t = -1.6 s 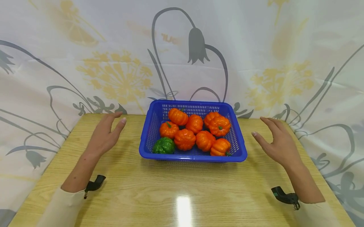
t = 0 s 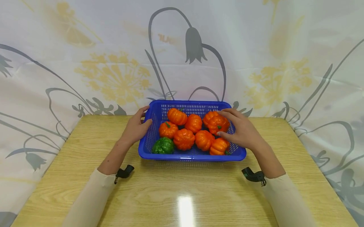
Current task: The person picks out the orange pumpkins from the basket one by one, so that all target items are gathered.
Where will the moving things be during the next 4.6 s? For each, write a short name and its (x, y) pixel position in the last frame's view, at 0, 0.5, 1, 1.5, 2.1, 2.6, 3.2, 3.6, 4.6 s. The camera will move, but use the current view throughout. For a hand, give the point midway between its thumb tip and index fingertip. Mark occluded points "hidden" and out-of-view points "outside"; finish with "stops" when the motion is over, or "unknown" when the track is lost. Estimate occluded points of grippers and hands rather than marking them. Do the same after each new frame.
orange toy pumpkin: (218, 125) (218, 125) (219, 125) (226, 120) (235, 115) (244, 111) (249, 114) (246, 119) (243, 124)
right hand: (219, 123) (218, 123) (220, 123) (226, 118) (236, 111) (247, 107) (252, 109) (250, 115) (248, 117)

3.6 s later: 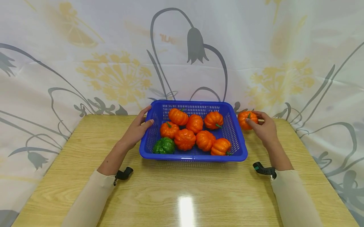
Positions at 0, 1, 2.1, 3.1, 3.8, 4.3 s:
right hand: (251, 115) (250, 118) (245, 114) (222, 144) (222, 147) (220, 148)

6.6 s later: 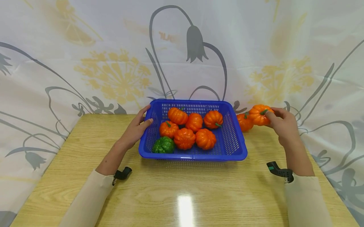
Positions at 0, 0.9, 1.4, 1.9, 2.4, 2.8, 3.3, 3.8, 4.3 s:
orange toy pumpkin: (261, 115) (266, 121) (264, 124) stops
right hand: (267, 110) (273, 120) (272, 123) (271, 123) (278, 119) (271, 111) (259, 109) (240, 113) (223, 121)

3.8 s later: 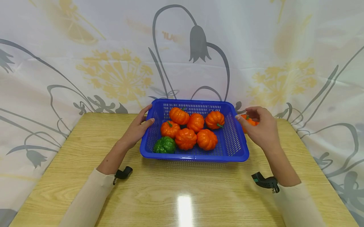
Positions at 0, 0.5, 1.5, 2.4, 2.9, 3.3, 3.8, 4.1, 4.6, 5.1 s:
orange toy pumpkin: (207, 139) (207, 139) (206, 139) (210, 139) (212, 132) (218, 128) (233, 127) (236, 125) (248, 120) (263, 115)
right hand: (242, 114) (225, 122) (203, 138) (207, 138) (212, 132) (219, 128) (232, 126) (237, 125) (249, 119) (263, 113)

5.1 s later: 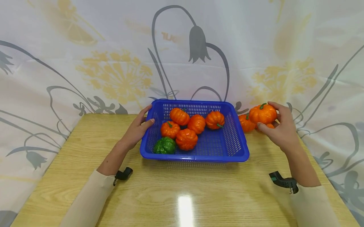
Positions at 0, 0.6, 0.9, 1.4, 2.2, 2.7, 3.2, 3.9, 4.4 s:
orange toy pumpkin: (263, 115) (276, 112) (282, 112) (290, 115) (288, 124) (285, 126) stops
right hand: (263, 113) (278, 110) (284, 110) (291, 114) (290, 124) (288, 126) (288, 125) (286, 115) (269, 109)

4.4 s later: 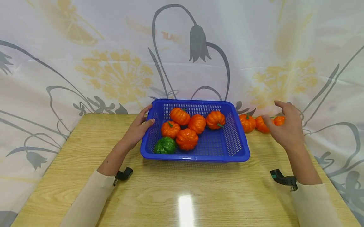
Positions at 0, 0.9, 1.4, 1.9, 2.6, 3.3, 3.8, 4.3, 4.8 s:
orange toy pumpkin: (187, 139) (187, 139) (187, 139) (187, 139) (186, 139) (185, 141) (188, 141) (191, 139) (194, 138)
right hand: (270, 109) (225, 119) (204, 125) (192, 132) (183, 134) (185, 137) (187, 138) (190, 138) (196, 138)

